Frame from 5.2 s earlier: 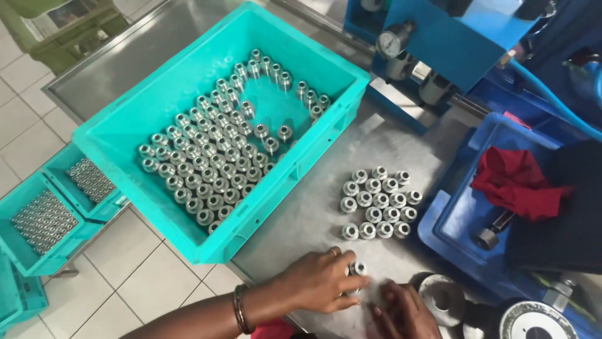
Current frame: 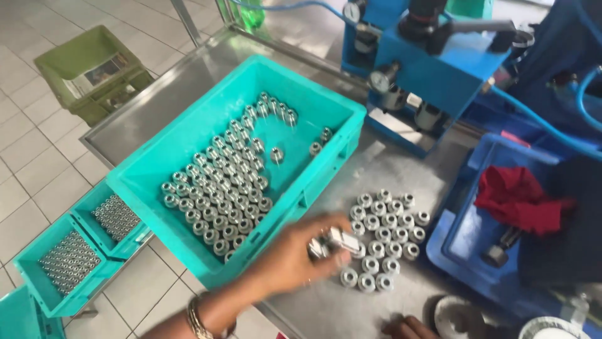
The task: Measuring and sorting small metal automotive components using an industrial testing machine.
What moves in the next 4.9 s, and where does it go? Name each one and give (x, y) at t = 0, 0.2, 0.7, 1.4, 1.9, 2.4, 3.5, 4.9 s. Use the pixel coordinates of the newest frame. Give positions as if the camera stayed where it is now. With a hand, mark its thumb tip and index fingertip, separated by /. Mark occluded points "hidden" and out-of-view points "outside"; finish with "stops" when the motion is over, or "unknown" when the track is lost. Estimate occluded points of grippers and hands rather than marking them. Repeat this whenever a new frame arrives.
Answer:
handful of steel bushings: (336, 245) (354, 309) (372, 298) (394, 288) stops
left hand: (347, 257)/(347, 230) (356, 328)/(362, 311) (375, 325)/(379, 281) (362, 298)/(370, 253) (367, 283)/(371, 233) outside/(373, 300) (286, 153)/(269, 138) (289, 187)/(305, 154)
right hand: (395, 334)/(390, 332) outside/(385, 325) outside/(390, 336) outside (382, 332)/(386, 326) (379, 333)/(382, 314) (391, 316)/(396, 305) (396, 330)/(399, 310)

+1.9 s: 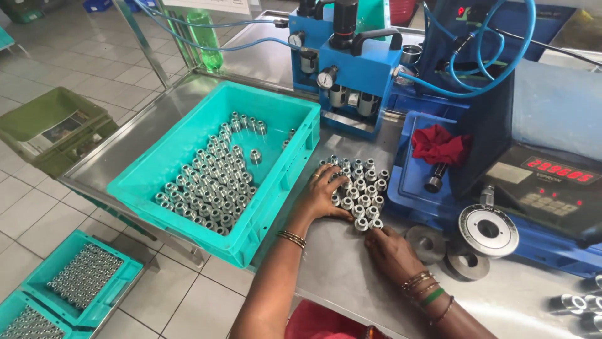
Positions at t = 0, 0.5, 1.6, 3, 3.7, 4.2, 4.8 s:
left hand: (351, 219)/(347, 179) (363, 220)/(357, 192) (269, 139)/(251, 134) (276, 164)/(284, 137) (283, 156)/(286, 131) (289, 159)/(288, 136) (287, 155)/(289, 137)
right hand: (369, 245)/(371, 242) (367, 248)/(366, 234) (375, 264)/(377, 253) (381, 271)/(380, 255) stops

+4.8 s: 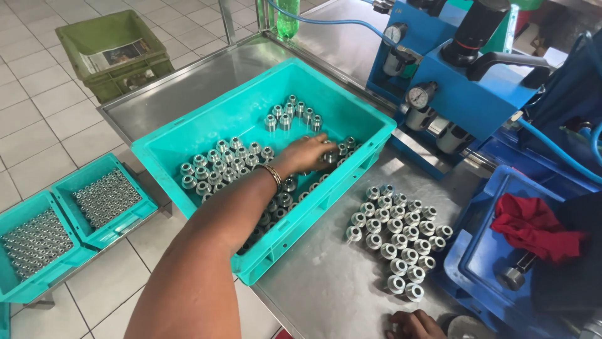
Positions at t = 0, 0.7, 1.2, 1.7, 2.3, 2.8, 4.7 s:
handful of steel bushings: (331, 156) (340, 139) (360, 208) hidden hidden hidden hidden
handful of steel bushings: hidden hidden (284, 113) (284, 113) (292, 112) (292, 124) (293, 125)
left hand: (328, 168)/(337, 147) (349, 152)/(348, 137) (360, 232)/(375, 206) (295, 141)/(310, 135) (295, 138)/(296, 104) (294, 134)/(304, 115) (297, 130)/(302, 117)
right hand: (390, 330)/(395, 315) (384, 328)/(390, 309) (431, 244)/(434, 235) (343, 152)/(336, 135) (305, 140)/(311, 105) (303, 144)/(307, 105) (299, 332)/(292, 336)

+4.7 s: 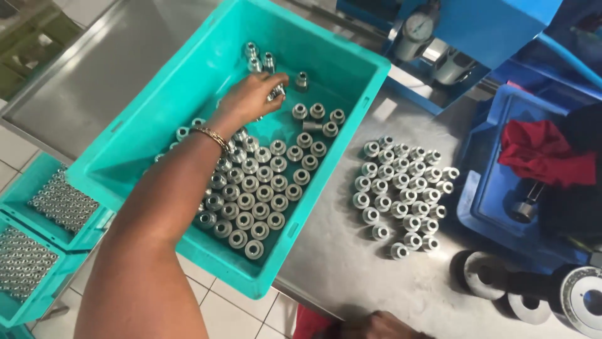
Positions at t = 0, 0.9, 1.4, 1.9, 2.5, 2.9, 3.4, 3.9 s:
handful of steel bushings: (276, 92) (395, 290) (389, 270) (384, 255) stops
handful of steel bushings: (318, 118) (318, 118) (318, 118) (318, 118) (342, 124) (340, 132) (344, 126) (369, 169)
left hand: (283, 100)/(286, 81) (405, 298)/(411, 277) (426, 269)/(438, 240) (329, 132)/(327, 133) (327, 140)/(340, 99) (340, 151)/(364, 121) (343, 150)/(351, 129) (389, 192)/(379, 156)
right hand: (344, 336)/(336, 338) (443, 223)/(435, 211) (446, 229)/(444, 212) (411, 237)/(412, 221) (406, 232)/(410, 226) (406, 233)/(411, 226) (402, 235)/(408, 230) (412, 237)/(413, 226)

